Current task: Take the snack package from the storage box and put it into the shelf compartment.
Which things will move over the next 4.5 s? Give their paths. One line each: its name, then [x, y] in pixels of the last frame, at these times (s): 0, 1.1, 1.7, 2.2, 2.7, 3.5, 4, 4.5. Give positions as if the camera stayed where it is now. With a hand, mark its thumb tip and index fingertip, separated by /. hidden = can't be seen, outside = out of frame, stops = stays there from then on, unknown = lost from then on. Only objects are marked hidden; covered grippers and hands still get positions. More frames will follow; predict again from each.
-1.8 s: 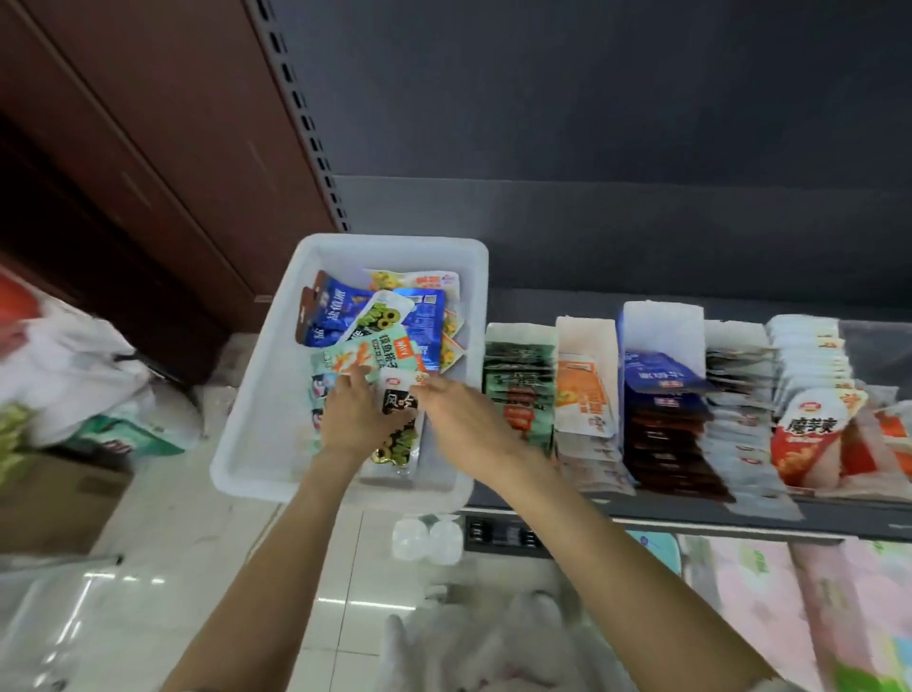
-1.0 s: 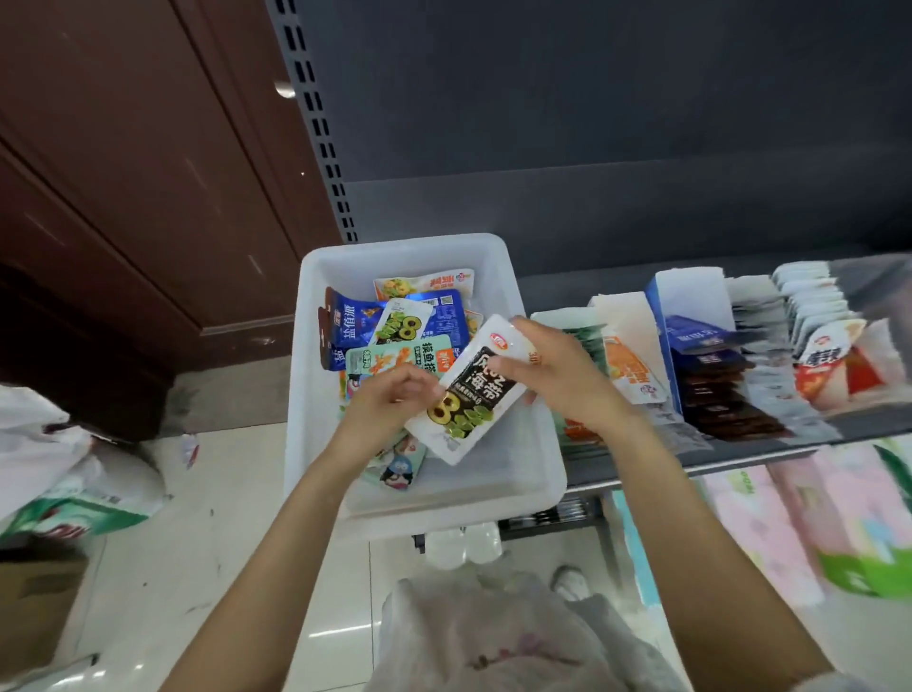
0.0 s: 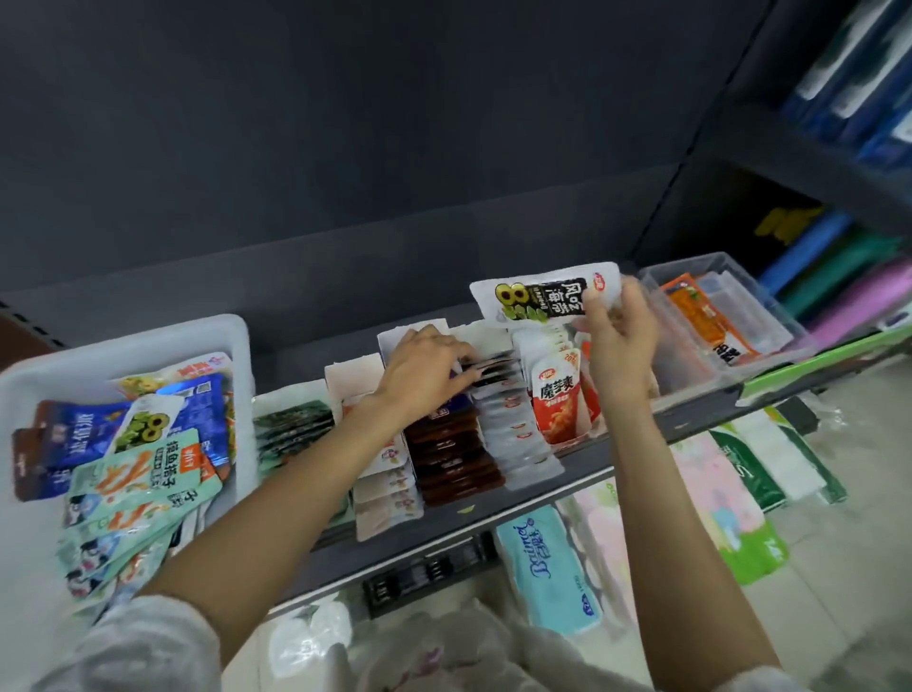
mint green snack packet: [135, 474] [135, 474] [135, 474] [163, 487] [104, 505] [303, 358] [277, 418] hidden
mint green snack packet: [140, 514] [140, 514] [140, 514] [140, 514] [140, 514] [140, 514] [140, 514] [185, 562]
left hand: [481, 363]/[480, 349] [185, 462]/[166, 467] [119, 593]/[125, 539] [157, 527]/[137, 460] [82, 519]/[95, 491] [276, 464]/[293, 433] [224, 452]/[237, 424] [180, 567]/[175, 497]
right hand: [594, 286]/[587, 281] [289, 423]/[262, 408] [142, 555]/[138, 487] [188, 529]/[162, 486] [100, 488]/[116, 453] [323, 345]/[327, 333] [272, 405]/[275, 395] [206, 526]/[195, 485]

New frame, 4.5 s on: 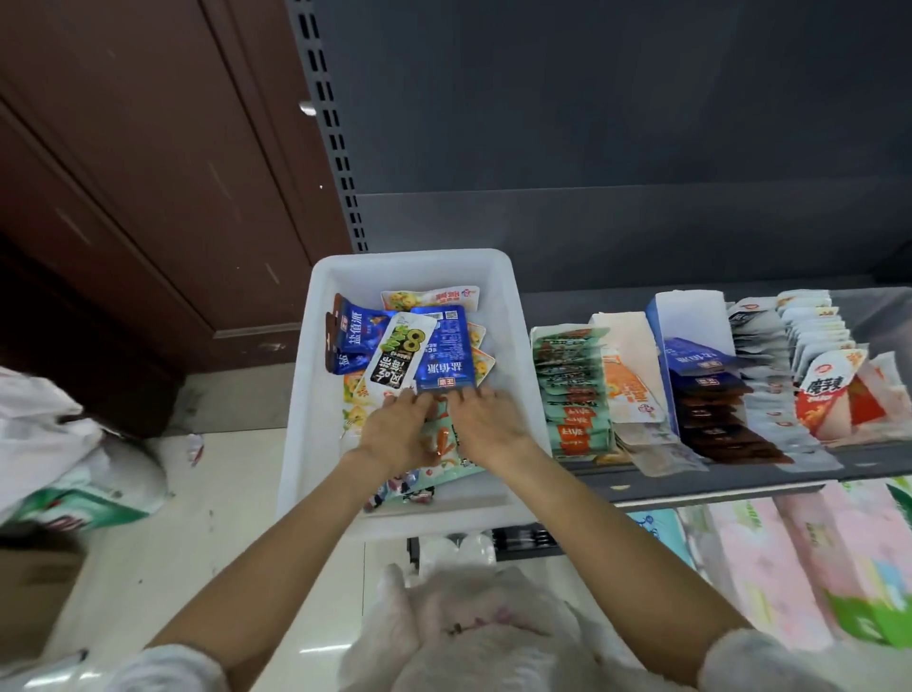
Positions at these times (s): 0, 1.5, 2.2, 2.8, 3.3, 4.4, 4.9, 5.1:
mint green snack packet: [439, 457] [554, 338] hidden hidden hidden hidden hidden hidden
mint green snack packet: hidden [392, 443] [419, 438] [578, 319] [600, 271] [564, 321] stops
left hand: [436, 459]/[431, 400] [543, 364]/[554, 348] [421, 439]/[417, 408] [497, 302]/[500, 291] [563, 280]/[560, 275] [492, 307]/[497, 299] [419, 434]/[414, 385] [422, 441]/[418, 383]
right hand: [464, 430]/[454, 393] [571, 325]/[563, 318] [442, 431]/[450, 403] [607, 310]/[610, 308] [624, 250]/[620, 249] [585, 288]/[567, 272] [411, 429]/[419, 401] [412, 419]/[422, 403]

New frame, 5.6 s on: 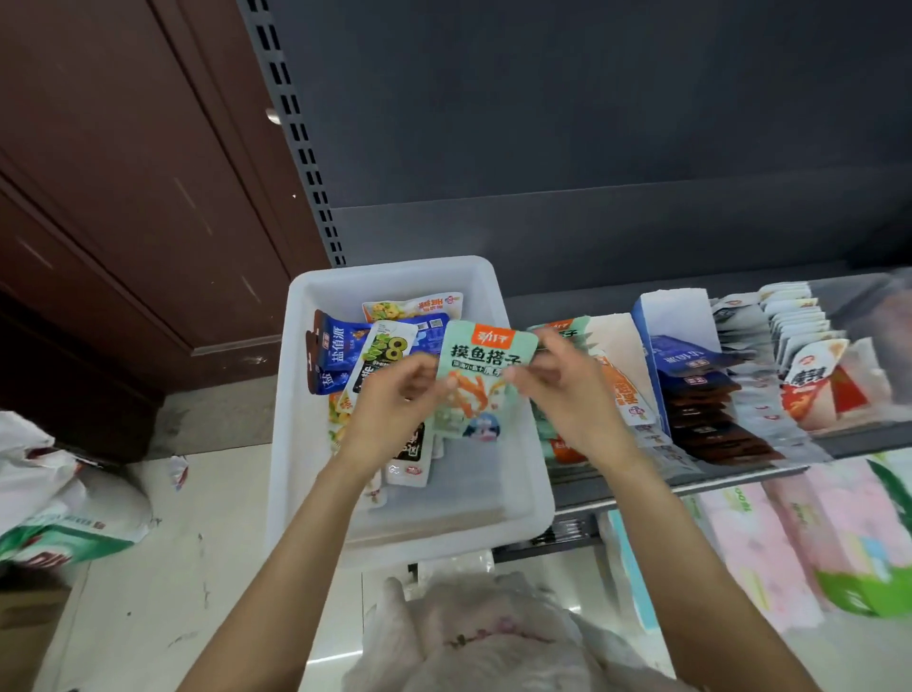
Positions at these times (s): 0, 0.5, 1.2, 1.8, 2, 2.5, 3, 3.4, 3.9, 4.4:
mint green snack packet: [480, 380] [584, 271] [560, 309] [556, 324] stops
white and black kelp snack packet: [380, 358] [380, 358] [380, 358] [380, 358] [390, 354] [394, 381] [405, 354] [610, 366] outside [816, 292]
left hand: [455, 381]/[456, 373] [536, 291]/[533, 287] [525, 316]/[524, 317] [445, 346]/[443, 324] [399, 371]/[373, 335] [401, 406]/[380, 354] [396, 359]/[386, 339] [593, 374]/[571, 369] [750, 317]/[740, 277] [751, 327]/[759, 318]
right hand: [504, 367]/[513, 354] [607, 266]/[614, 258] [578, 304]/[576, 298] [562, 323]/[543, 308] [444, 388]/[431, 358] [431, 418]/[432, 387] [437, 409]/[454, 389] [661, 408]/[648, 387] outside [814, 265]/[787, 259]

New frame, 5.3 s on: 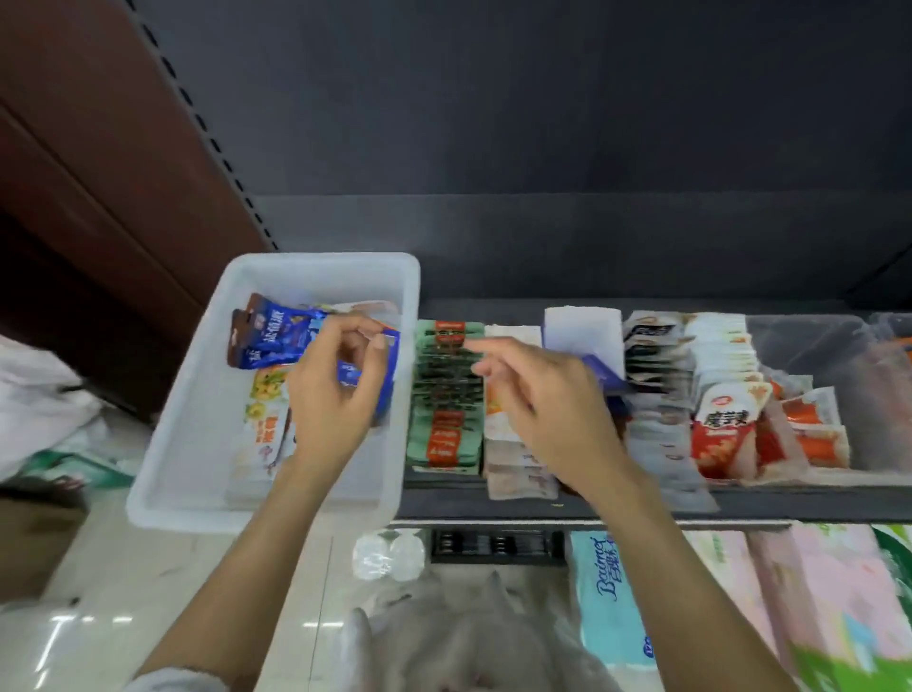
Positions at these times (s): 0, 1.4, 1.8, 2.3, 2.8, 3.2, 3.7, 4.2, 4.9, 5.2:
white and black kelp snack packet: hidden [283, 349] [460, 412] [827, 359] [668, 327] [637, 324] hidden hidden hidden hidden
blue and brown snack packet: [373, 371] [373, 371] [373, 371] [373, 371] [373, 371] [373, 371] [373, 371] [358, 375] [432, 388] [652, 372]
left hand: [375, 333]/[377, 331] [245, 366]/[257, 367] [437, 373]/[461, 328] [670, 334]/[677, 280] [626, 361]/[646, 356] [594, 343]/[607, 322] [332, 389]/[322, 370] [322, 375]/[336, 359] [381, 356]/[380, 360] [526, 386]/[528, 372]
right hand: [493, 364]/[467, 340] [286, 364]/[285, 350] [488, 413]/[472, 386] [886, 385]/[889, 380] [693, 299]/[664, 292] [652, 323]/[620, 306] [350, 396]/[335, 367] [351, 403]/[358, 381] [466, 377]/[478, 344] [700, 369]/[687, 350]

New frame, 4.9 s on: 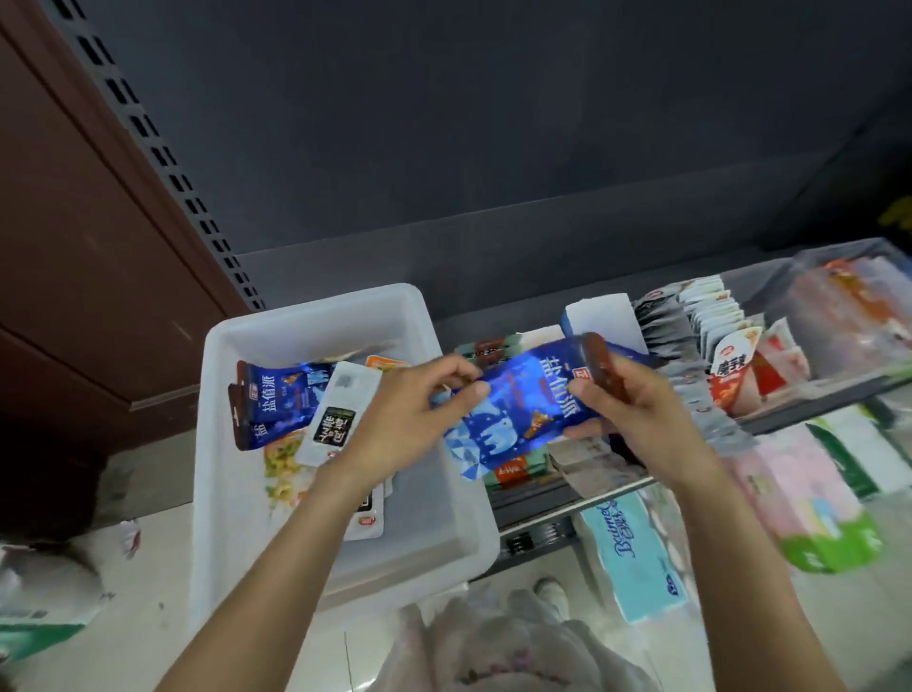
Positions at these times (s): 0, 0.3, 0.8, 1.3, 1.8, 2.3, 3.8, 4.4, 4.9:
blue and brown snack packet: [530, 404] [725, 338] [618, 322] [617, 354] stops
white and black kelp snack packet: [338, 417] [338, 417] [338, 417] [338, 417] [338, 417] [348, 413] [815, 255] [708, 272] [701, 272]
left hand: [485, 385]/[482, 389] [605, 379]/[600, 366] [611, 392]/[613, 385] [616, 380]/[596, 391] [324, 469]/[308, 443] [353, 468]/[343, 409] [665, 324]/[647, 286] [668, 327]/[671, 323] [671, 325]/[668, 324]
right hand: [568, 384]/[560, 351] [775, 325]/[768, 311] [650, 301]/[627, 296] [670, 352]/[640, 317] [412, 442]/[390, 428] [372, 477]/[354, 429] [877, 273]/[880, 257] [741, 232]/[723, 232] [719, 227]/[695, 232]

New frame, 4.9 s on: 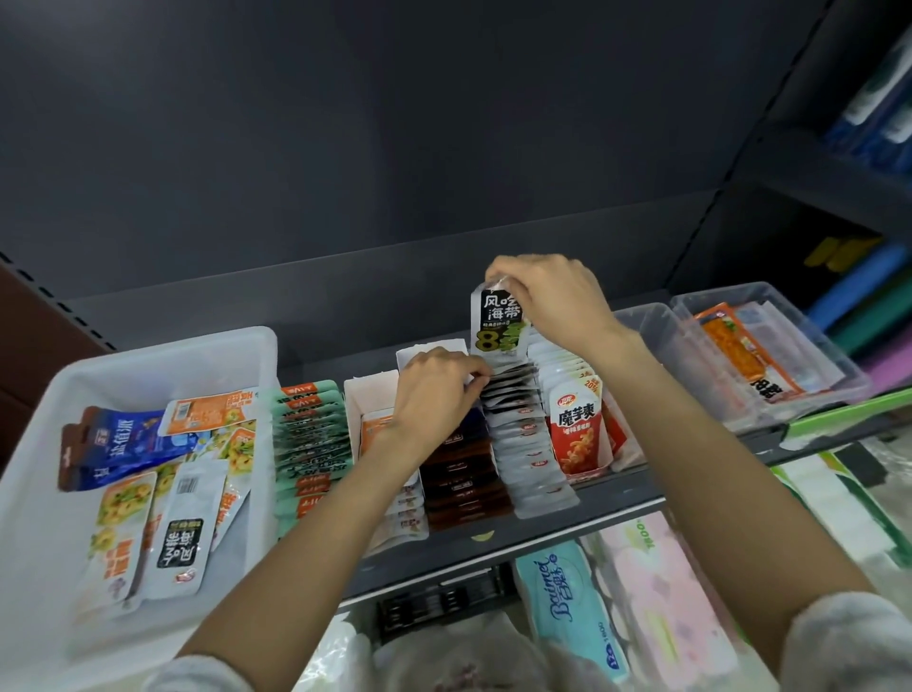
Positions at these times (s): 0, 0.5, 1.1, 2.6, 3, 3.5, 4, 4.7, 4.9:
white and black kelp snack packet: [500, 318] [497, 357] [439, 347] hidden hidden hidden hidden hidden hidden
white and black kelp snack packet: [184, 531] [184, 531] [184, 531] [239, 473] [557, 364] [565, 303] [493, 342] stops
left hand: [483, 372]/[486, 370] [473, 373]/[478, 353] [112, 535]/[104, 503] [215, 472]/[226, 458] [431, 357]/[423, 309] [491, 371]/[501, 365] [487, 373]/[498, 365] [265, 386]/[267, 378] [144, 483]/[136, 461]
right hand: [509, 273]/[491, 278] [513, 343]/[491, 329] [153, 506]/[137, 496] [284, 456]/[274, 436] [609, 381]/[599, 367] [622, 287]/[613, 275] [493, 315]/[479, 316] [373, 366]/[350, 349] [211, 472]/[191, 467]

